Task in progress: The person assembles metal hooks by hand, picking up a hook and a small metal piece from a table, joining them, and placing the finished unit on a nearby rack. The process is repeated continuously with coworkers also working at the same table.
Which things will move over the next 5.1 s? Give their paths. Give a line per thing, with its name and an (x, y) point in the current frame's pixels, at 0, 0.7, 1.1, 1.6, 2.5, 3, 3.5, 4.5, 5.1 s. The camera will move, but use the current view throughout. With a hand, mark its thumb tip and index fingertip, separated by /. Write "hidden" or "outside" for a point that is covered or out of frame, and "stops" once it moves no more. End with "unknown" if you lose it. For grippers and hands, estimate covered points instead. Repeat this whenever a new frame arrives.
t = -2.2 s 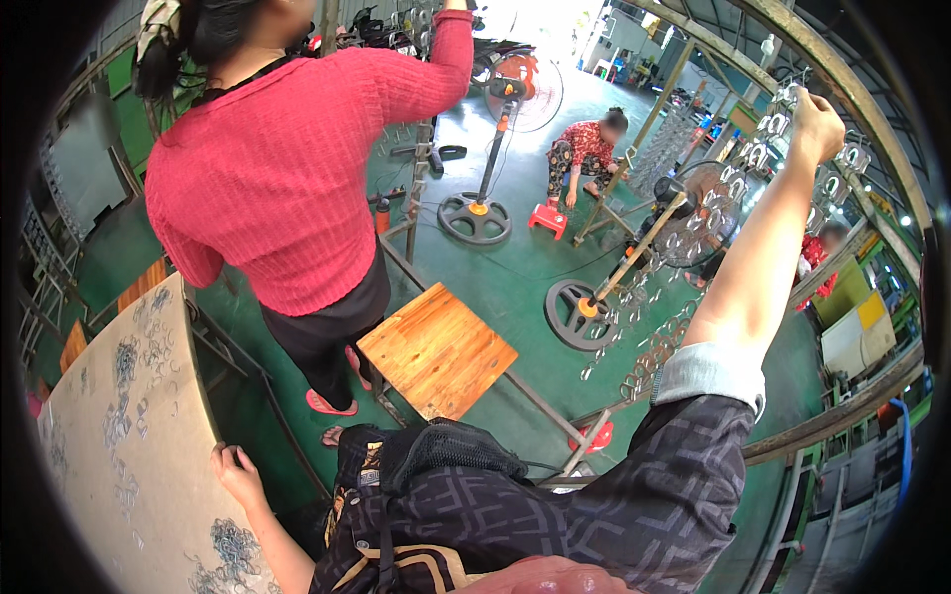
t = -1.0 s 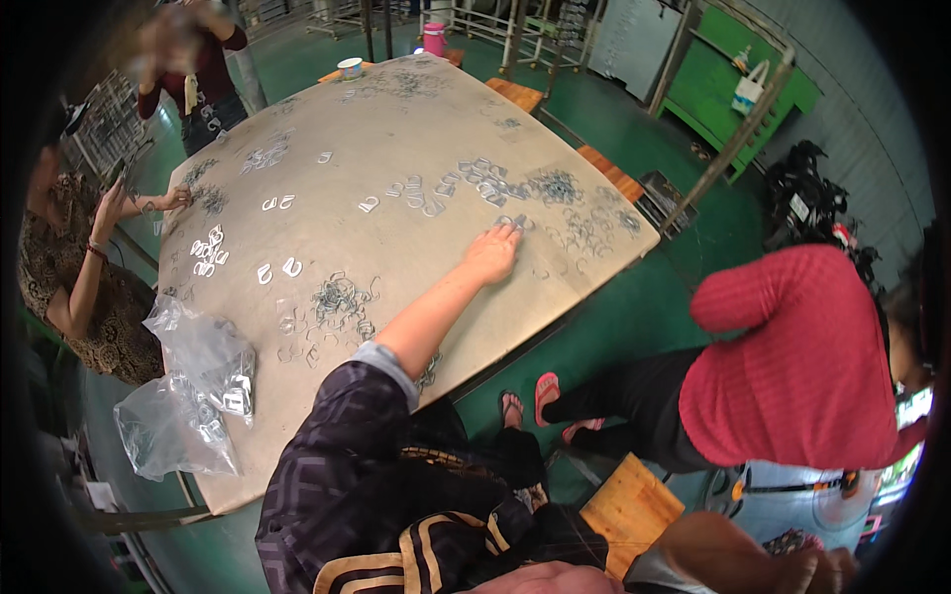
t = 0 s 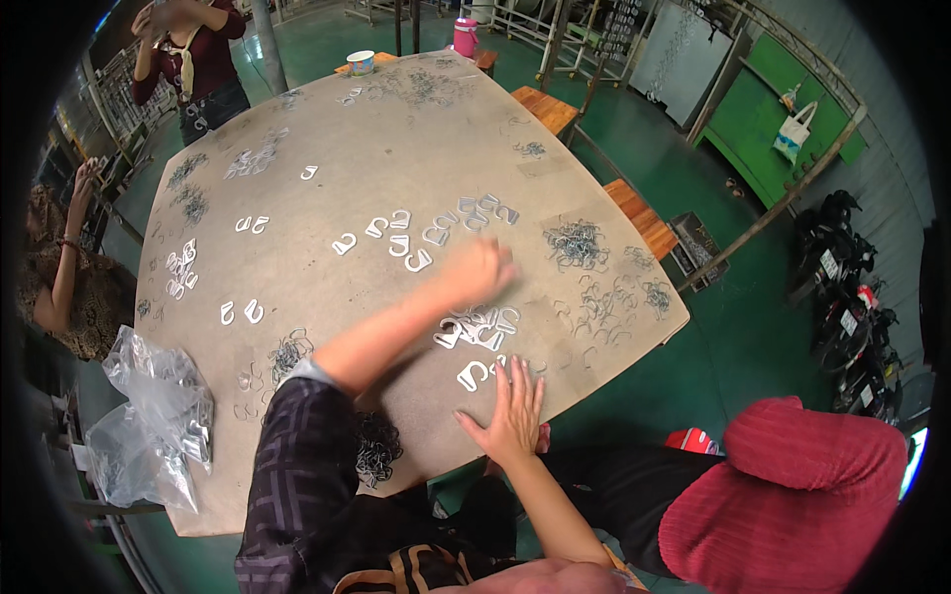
small bunch of flat silver hooks: (354, 97) (354, 97) (354, 97) (354, 97) (354, 97) (354, 97) (354, 97) (351, 93) (385, 255)
left hand: (506, 281)/(501, 258) (450, 243)/(433, 219) (389, 249)/(364, 231) (263, 295)/(246, 281) (306, 174)/(285, 177) (438, 125)/(436, 120) (352, 170)/(326, 164) (385, 102)/(375, 88) (364, 176)/(370, 161)
right hand: (462, 415)/(502, 366) (460, 408)/(508, 359) (465, 407)/(512, 359) (476, 402)/(517, 356) (564, 353)/(593, 329) (559, 360)/(592, 339) (558, 302)/(528, 296) (598, 371)/(627, 349) (579, 388)/(614, 363)

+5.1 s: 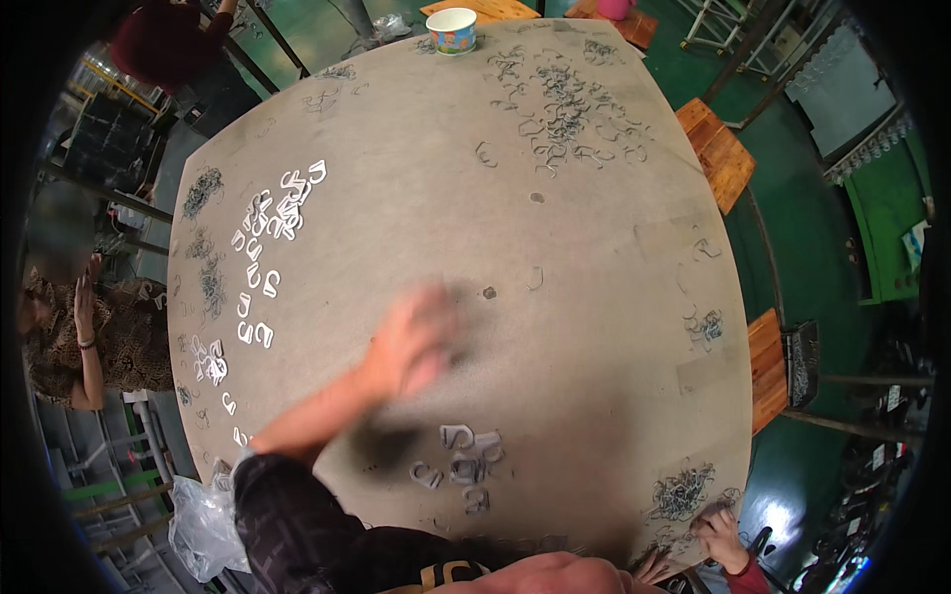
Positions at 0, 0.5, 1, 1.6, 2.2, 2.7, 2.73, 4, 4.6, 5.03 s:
bunch of small wire rings: (562, 107) (567, 109) (582, 135) (552, 173) (482, 263) (372, 542) stops
left hand: (449, 362)/(461, 326) (602, 142)/(572, 81) (625, 137)/(611, 111) (563, 149)/(532, 111) (504, 267)/(492, 273) (362, 548)/(346, 534) (359, 556)/(342, 543) outside (397, 576)/(395, 571) (393, 568)/(390, 564)
right hand: (616, 560)/(655, 549) (622, 568)/(646, 558) (624, 570)/(644, 565) (635, 562)/(649, 558) (593, 538)/(565, 542) (627, 549)/(661, 535) (627, 550)/(663, 537) outside/(552, 593) outside (492, 540)/(506, 532)

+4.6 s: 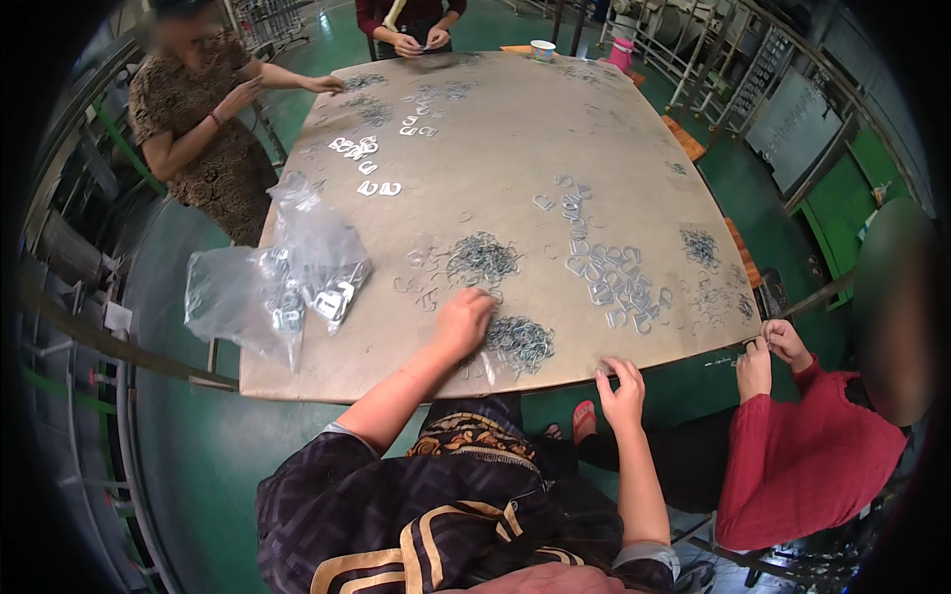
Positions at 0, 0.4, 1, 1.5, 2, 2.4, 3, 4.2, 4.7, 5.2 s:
chain of linked metal hooks: hidden hidden (561, 286) (545, 289) (551, 275) (588, 274) (634, 272) (592, 244) (556, 236) (601, 232)
left hand: (492, 312)/(492, 303) (491, 299)/(489, 295) (552, 300)/(550, 293) (540, 290)/(540, 289) (548, 279)/(550, 274) (575, 290)/(576, 282) (569, 246)/(567, 244) (581, 242)/(578, 239) (552, 223)/(549, 221) (590, 247)/(588, 239)
right hand: (598, 374)/(605, 361) (579, 281)/(590, 270) (572, 281)/(568, 289) (591, 258)/(601, 245) (577, 268)/(581, 248) (595, 283)/(600, 259) (627, 273)/(631, 255) (587, 259)/(605, 230) (572, 240)/(589, 232) (606, 224)/(611, 221)

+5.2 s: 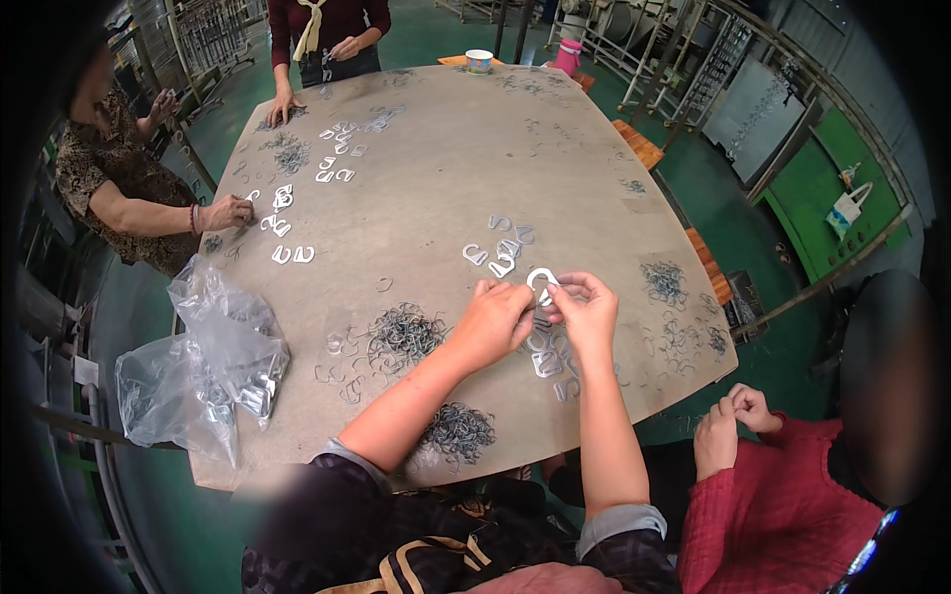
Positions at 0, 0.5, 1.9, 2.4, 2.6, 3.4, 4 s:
small bunch of flat silver hooks: (502, 247) (502, 247) (502, 247) (502, 247) (502, 247) (502, 247) (528, 275)
chain of linked metal hooks: (541, 297) (601, 299) (495, 239) (486, 255) (491, 259) (556, 245) (703, 315)
left hand: (528, 317)/(525, 310) (537, 286)/(535, 284) (495, 215)/(497, 215) (495, 229)/(497, 231) (494, 245)/(495, 245) (550, 256)/(546, 252) (561, 283)/(552, 262)
right hand: (548, 286)/(554, 280) (606, 289)/(613, 279) (498, 278)/(516, 272) (491, 262)/(503, 253) (523, 223)/(517, 221) (567, 225)/(567, 242) (718, 316)/(711, 315)

